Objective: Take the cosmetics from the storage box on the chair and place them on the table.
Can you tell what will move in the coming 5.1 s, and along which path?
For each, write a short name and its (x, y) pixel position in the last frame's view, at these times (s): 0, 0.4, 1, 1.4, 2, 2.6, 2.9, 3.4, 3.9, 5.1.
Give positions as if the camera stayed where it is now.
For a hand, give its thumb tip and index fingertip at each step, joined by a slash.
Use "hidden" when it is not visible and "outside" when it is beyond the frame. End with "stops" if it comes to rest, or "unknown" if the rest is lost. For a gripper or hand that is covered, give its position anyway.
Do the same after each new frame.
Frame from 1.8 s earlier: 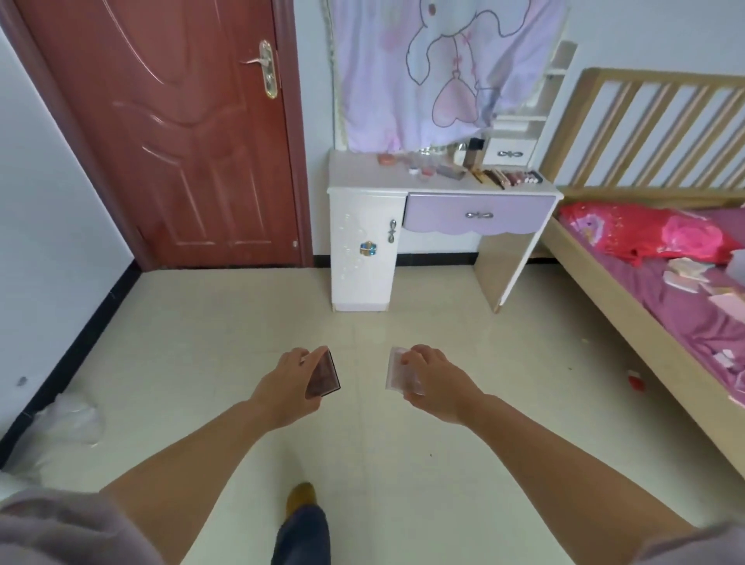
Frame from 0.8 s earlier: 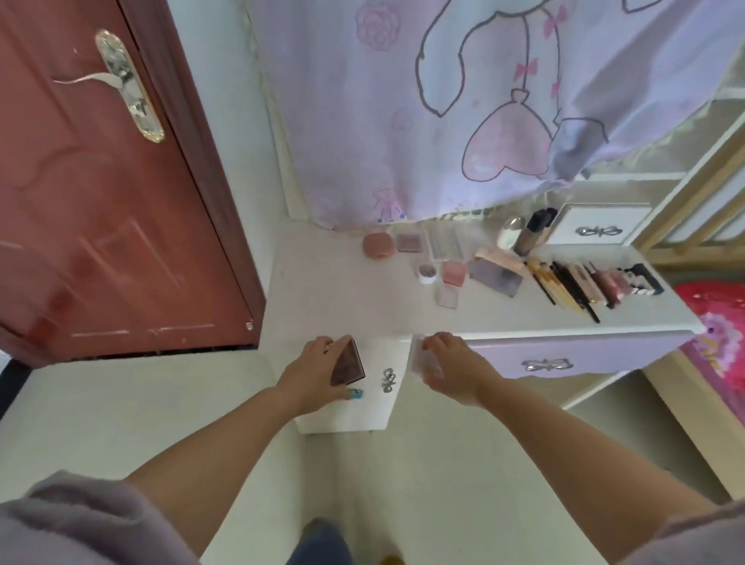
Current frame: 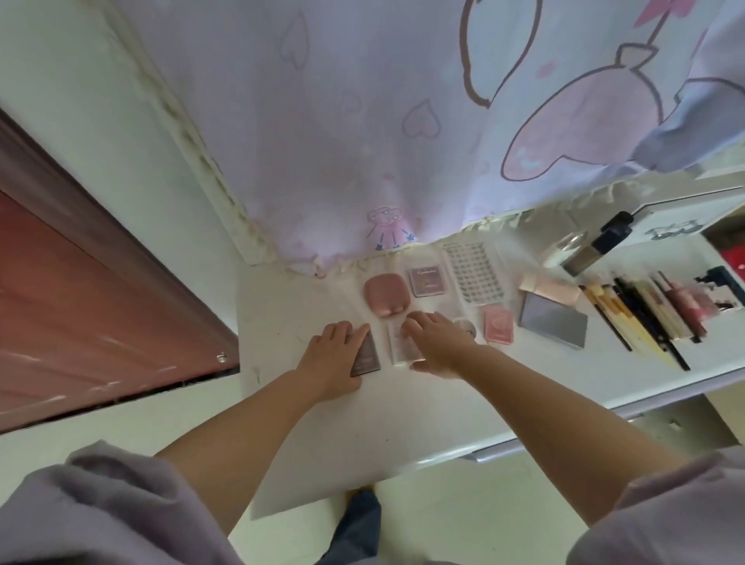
left hand: (363, 373)/(365, 320) (471, 366)/(456, 335) outside unknown
right hand: (408, 359)/(404, 324) (528, 376)/(539, 351) outside unknown

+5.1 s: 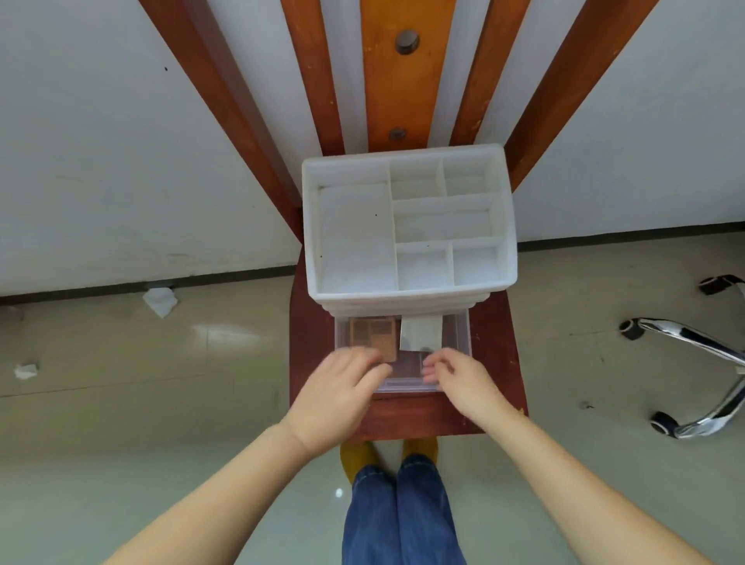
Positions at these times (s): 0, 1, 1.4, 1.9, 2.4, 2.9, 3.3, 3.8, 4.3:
tan four-pan makeup palette: (374, 338) (364, 439) (378, 364) (328, 415) outside hidden hidden hidden hidden
silver mirrored square compact: (421, 332) (435, 412) (429, 339) (402, 394) outside hidden hidden hidden hidden
clear plastic organizer drawer: (403, 353) (403, 352) (402, 313) (390, 335) (390, 335) hidden hidden hidden hidden
left hand: (361, 380)/(384, 361) (379, 449)/(362, 390) (387, 376)/(374, 313) (335, 453)/(304, 380) outside unknown
right hand: (437, 363)/(423, 363) (431, 435)/(436, 384) (425, 360)/(430, 316) (409, 421)/(407, 353) outside unknown

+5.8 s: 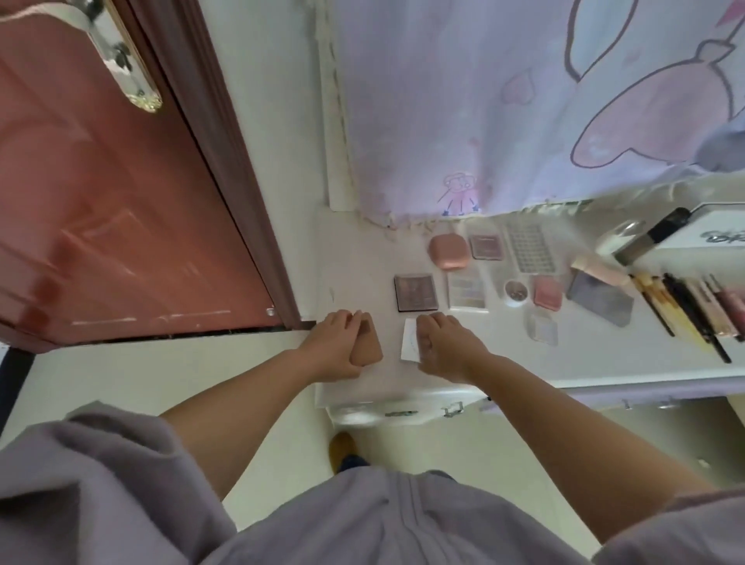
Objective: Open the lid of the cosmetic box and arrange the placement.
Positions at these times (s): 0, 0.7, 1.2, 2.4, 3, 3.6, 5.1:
tan four-pan makeup palette: (365, 343) (343, 339) (368, 268) (351, 243) stops
silver mirrored square compact: (414, 340) (417, 339) (419, 339) (419, 339) (413, 339) (434, 304) (347, 288)
left hand: (363, 365)/(360, 305) (323, 326)/(338, 322) (354, 251)/(391, 259) (331, 245)/(340, 248) (393, 324)/(407, 323) (416, 283)/(445, 294) (325, 283)/(337, 292)
right hand: (420, 356)/(423, 333) (354, 361)/(344, 325) (372, 289)/(369, 265) (367, 215)/(369, 222) (425, 370)/(422, 342) (420, 321)/(428, 300) (359, 251)/(359, 256)

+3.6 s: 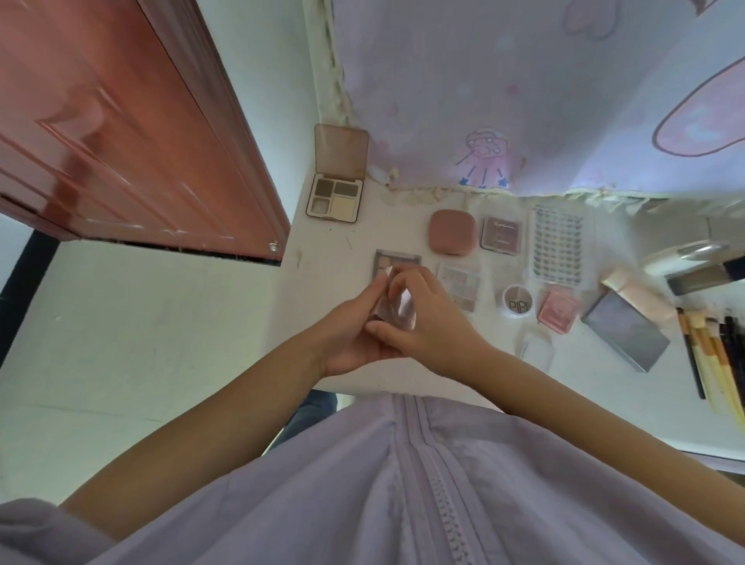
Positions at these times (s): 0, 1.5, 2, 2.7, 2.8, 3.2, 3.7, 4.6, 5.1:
black nine-pan eyeshadow palette: (393, 263) (393, 263) (386, 273) (370, 308) (362, 310) (312, 329) (289, 323) (293, 307) (293, 307)
silver mirrored square compact: (397, 304) (316, 254) stops
rounded pink powder compact: (452, 232) (452, 232) (452, 232) (452, 232) (452, 232) (452, 232) (452, 232) (446, 233) (439, 220)
left hand: (381, 273)/(418, 292) (288, 244)/(303, 256) (362, 280)/(380, 262) (358, 270)/(398, 284) (348, 275)/(390, 297) (292, 311)/(315, 308) (264, 307)/(281, 296) (424, 230)/(437, 236) (416, 199)/(457, 213)
right hand: (370, 324)/(389, 298) (338, 211)/(340, 217) (387, 297)/(391, 263) (375, 307)/(379, 280) (375, 289)/(375, 280) (342, 281)/(335, 286) (316, 284)/(323, 279) (448, 250)/(443, 215) (433, 228)/(437, 201)

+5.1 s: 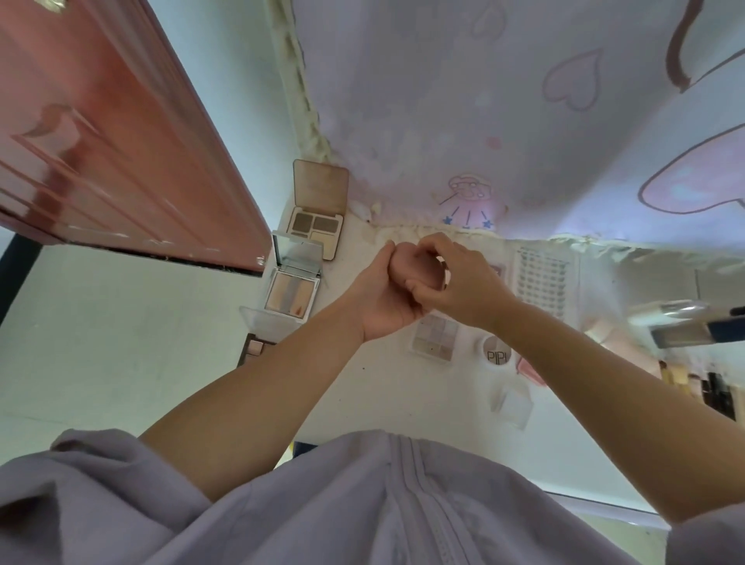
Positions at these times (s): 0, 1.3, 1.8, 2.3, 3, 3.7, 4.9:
white nine-pan pastel palette: (435, 337) (435, 337) (405, 320) (382, 316) (350, 288) stops
rounded pink powder compact: (416, 268) (364, 235) stops
small red-toned four-pan palette: (484, 277) (484, 277) (484, 277) (484, 277) (484, 277) (474, 276) (354, 378)
left hand: (393, 246)/(435, 262) (388, 299)/(398, 295) (395, 290)/(427, 319) (359, 294)/(396, 312) (347, 310)/(350, 306) (458, 270)/(470, 270) (330, 360)/(373, 372)
right hand: (408, 281)/(413, 251) (421, 297)/(423, 284) (397, 344)/(409, 307) (414, 263)/(409, 269) (372, 247)/(372, 230) (476, 290)/(474, 263) (355, 339)/(357, 346)

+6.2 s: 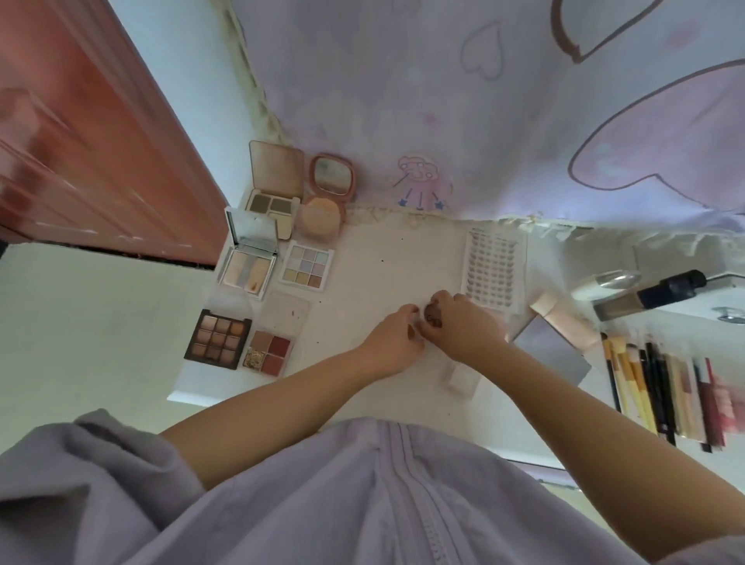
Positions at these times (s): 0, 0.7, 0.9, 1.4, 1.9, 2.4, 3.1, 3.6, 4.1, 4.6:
round white concealer pot: (426, 323) (377, 267) (386, 225) (382, 220) (363, 212) stops
round clear lid with black lettering: (432, 315) (431, 235) (424, 221) (414, 215) (392, 212) stops
small clear case of white powder: (462, 379) (462, 379) (462, 379) (462, 379) (462, 379) (462, 379) (409, 361) (350, 344) (354, 284) (346, 266)
left hand: (420, 334)/(418, 307) (396, 274)/(383, 269) (398, 238)/(379, 215) (390, 227)/(361, 210) (362, 244)/(357, 233) (439, 328)/(437, 325) (389, 340)/(399, 355) (343, 337)/(358, 338) (352, 303)/(352, 296) (365, 303)/(373, 292)
right hand: (415, 314)/(436, 307) (420, 248)/(423, 230) (408, 231)/(426, 215) (402, 225)/(414, 207) (388, 221)/(397, 198) (462, 263)/(454, 259) (402, 362)/(412, 351) (369, 299)/(360, 308) (378, 251)/(363, 247) (417, 246)/(410, 244)

